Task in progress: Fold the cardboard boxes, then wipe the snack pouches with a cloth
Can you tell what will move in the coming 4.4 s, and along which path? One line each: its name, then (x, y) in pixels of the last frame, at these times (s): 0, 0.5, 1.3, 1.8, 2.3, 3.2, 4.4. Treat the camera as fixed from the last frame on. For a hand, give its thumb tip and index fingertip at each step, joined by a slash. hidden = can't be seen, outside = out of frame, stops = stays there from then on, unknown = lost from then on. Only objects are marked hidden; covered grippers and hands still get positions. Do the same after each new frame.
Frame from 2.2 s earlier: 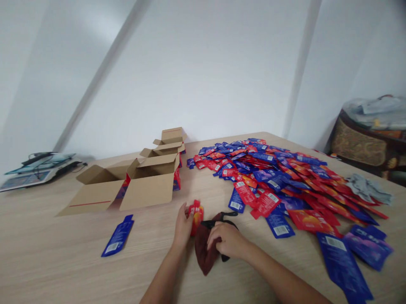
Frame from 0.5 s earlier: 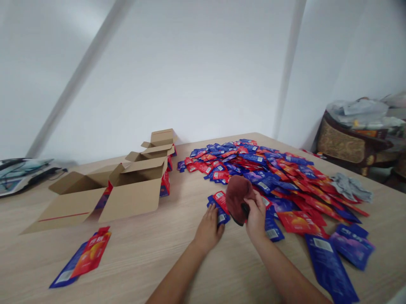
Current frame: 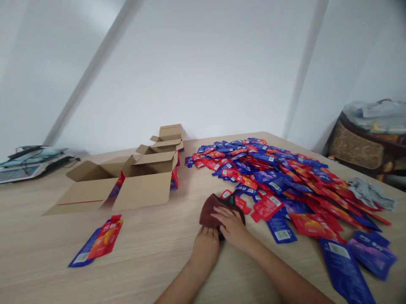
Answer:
brown cloth: (217, 212) (230, 197) (214, 214) (206, 216) (211, 214) (223, 200) (224, 201)
blue snack pouch: (218, 209) (208, 211) (204, 228) (210, 215) (210, 231) (209, 223) (211, 221)
left hand: (215, 240)/(220, 230) (204, 221)/(207, 212) (204, 216)/(207, 213) (206, 220)/(205, 215) (212, 229)/(210, 215) (210, 225)/(210, 213) (214, 230)/(214, 222)
right hand: (224, 227)/(211, 215) (237, 207)/(230, 192) (218, 225)/(207, 212) (216, 228)/(201, 215) (220, 226)/(206, 216) (229, 213)/(218, 200) (228, 212)/(220, 200)

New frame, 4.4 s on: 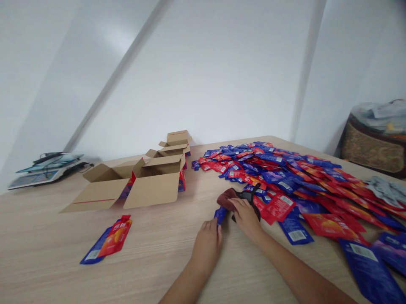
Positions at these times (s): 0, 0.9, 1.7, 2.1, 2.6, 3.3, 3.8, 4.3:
brown cloth: (232, 200) (234, 199) (233, 205) (217, 214) (214, 216) (219, 215) (239, 202) (235, 203)
blue snack pouch: (219, 217) (218, 213) (211, 210) (216, 233) (203, 213) (204, 221) (192, 209) (134, 244)
left hand: (223, 227)/(223, 220) (226, 234)/(225, 222) (213, 218)/(214, 214) (217, 223)/(215, 216) (207, 220)/(208, 213) (204, 212)/(212, 209) (196, 217)/(196, 204) (183, 220)/(186, 215)
right hand: (237, 211)/(228, 199) (240, 210)/(232, 196) (238, 212)/(230, 202) (224, 230)/(212, 216) (224, 236)/(208, 218) (224, 235)/(209, 219) (250, 200)/(245, 191) (249, 199)/(245, 192)

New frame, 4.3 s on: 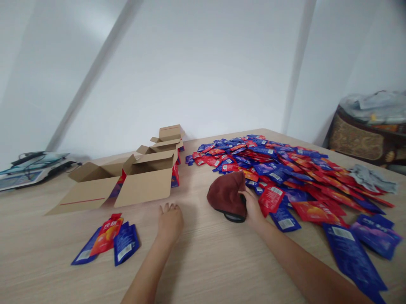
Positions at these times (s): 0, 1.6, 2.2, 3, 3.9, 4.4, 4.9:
brown cloth: (227, 196) (206, 210) (208, 207) (211, 209) (220, 217) (207, 217) (218, 205)
red snack pouch: hidden (208, 224) (206, 223) hidden hidden hidden (203, 214)
left hand: (176, 215)/(180, 210) (208, 214)/(209, 208) (205, 218)/(208, 211) (209, 223)/(207, 214) (220, 232)/(211, 216) (207, 216)/(211, 214) (206, 219)/(207, 212)
right hand: (241, 191)/(237, 185) (212, 225)/(201, 211) (217, 220)/(205, 208) (215, 223)/(207, 216) (220, 220)/(219, 228) (215, 225)/(200, 216) (220, 216)/(211, 205)

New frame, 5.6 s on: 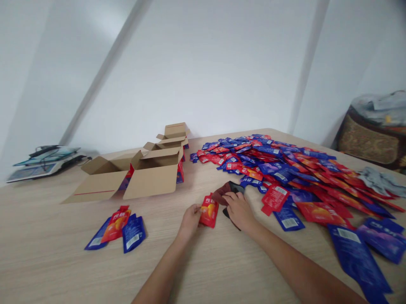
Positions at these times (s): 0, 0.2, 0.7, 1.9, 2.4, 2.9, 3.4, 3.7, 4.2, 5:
brown cloth: (226, 195) (229, 197) (210, 203) (242, 207) (226, 226) (216, 205) (217, 201) (233, 191) (230, 195) (223, 189)
red snack pouch: (209, 211) (210, 207) (207, 221) hidden (131, 210) stops
blue snack pouch: hidden hidden hidden hidden (219, 193) (228, 195) (224, 207) (223, 203) (221, 209) (212, 207)
right hand: (230, 204)/(222, 196) (232, 202)/(225, 193) (218, 218)/(206, 206) (239, 202)/(238, 193) (230, 223)/(224, 225) (225, 211)/(216, 204) (229, 209)/(219, 199) (239, 198)/(231, 189) (235, 201)/(227, 192) (230, 203)/(221, 191)

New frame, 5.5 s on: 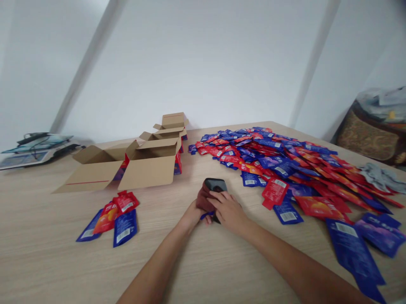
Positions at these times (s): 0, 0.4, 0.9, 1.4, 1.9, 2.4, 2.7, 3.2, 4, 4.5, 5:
brown cloth: (211, 195) (215, 187) (222, 188) (223, 188) (226, 184) (229, 185) (239, 184) (215, 191) (237, 186) (220, 199) (215, 230)
blue snack pouch: (207, 215) (209, 209) (211, 206) (211, 204) (212, 202) (212, 201) (218, 200) (213, 207) (166, 204) (153, 204) (153, 204)
blue snack pouch: (251, 179) (251, 179) (251, 179) (251, 179) (251, 179) (251, 179) (251, 179) (251, 179) (236, 181) (227, 182) (202, 191)
left hand: (212, 212)/(214, 211) (211, 210)/(214, 206) (211, 211)/(213, 208) (211, 210)/(212, 208) (210, 210)/(210, 206) (209, 207)/(209, 202) (204, 207)/(208, 197) (206, 209)/(206, 201) (186, 206)/(179, 201) (199, 203)/(203, 195) (203, 209)/(206, 196)
right hand: (219, 209)/(208, 198) (223, 205)/(211, 192) (225, 202)/(215, 191) (226, 201)/(216, 190) (231, 195)/(221, 185) (231, 196)/(221, 187) (241, 186)/(236, 174) (222, 205)/(213, 193) (240, 190)/(244, 179) (227, 202)/(223, 192) (209, 222)/(209, 199)

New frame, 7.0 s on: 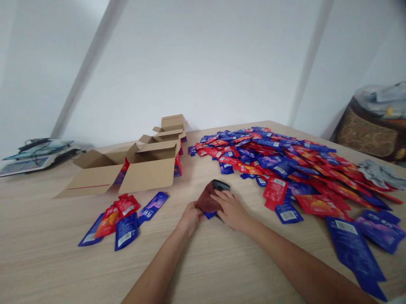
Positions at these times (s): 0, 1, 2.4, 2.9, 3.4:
brown cloth: (211, 197) (210, 199) (235, 185) (238, 182) (233, 184)
blue snack pouch: (210, 213) hidden (135, 213) stops
blue snack pouch: (226, 168) (226, 168) (226, 168) (225, 168) (213, 189)
left hand: (209, 206)/(211, 202) (203, 205)/(206, 201) (222, 193)/(221, 183) (230, 180)/(227, 172) (200, 205)/(205, 200)
right hand: (220, 210)/(212, 195) (216, 216)/(208, 199) (237, 185)/(234, 177) (239, 183)/(237, 175) (236, 187)/(233, 176)

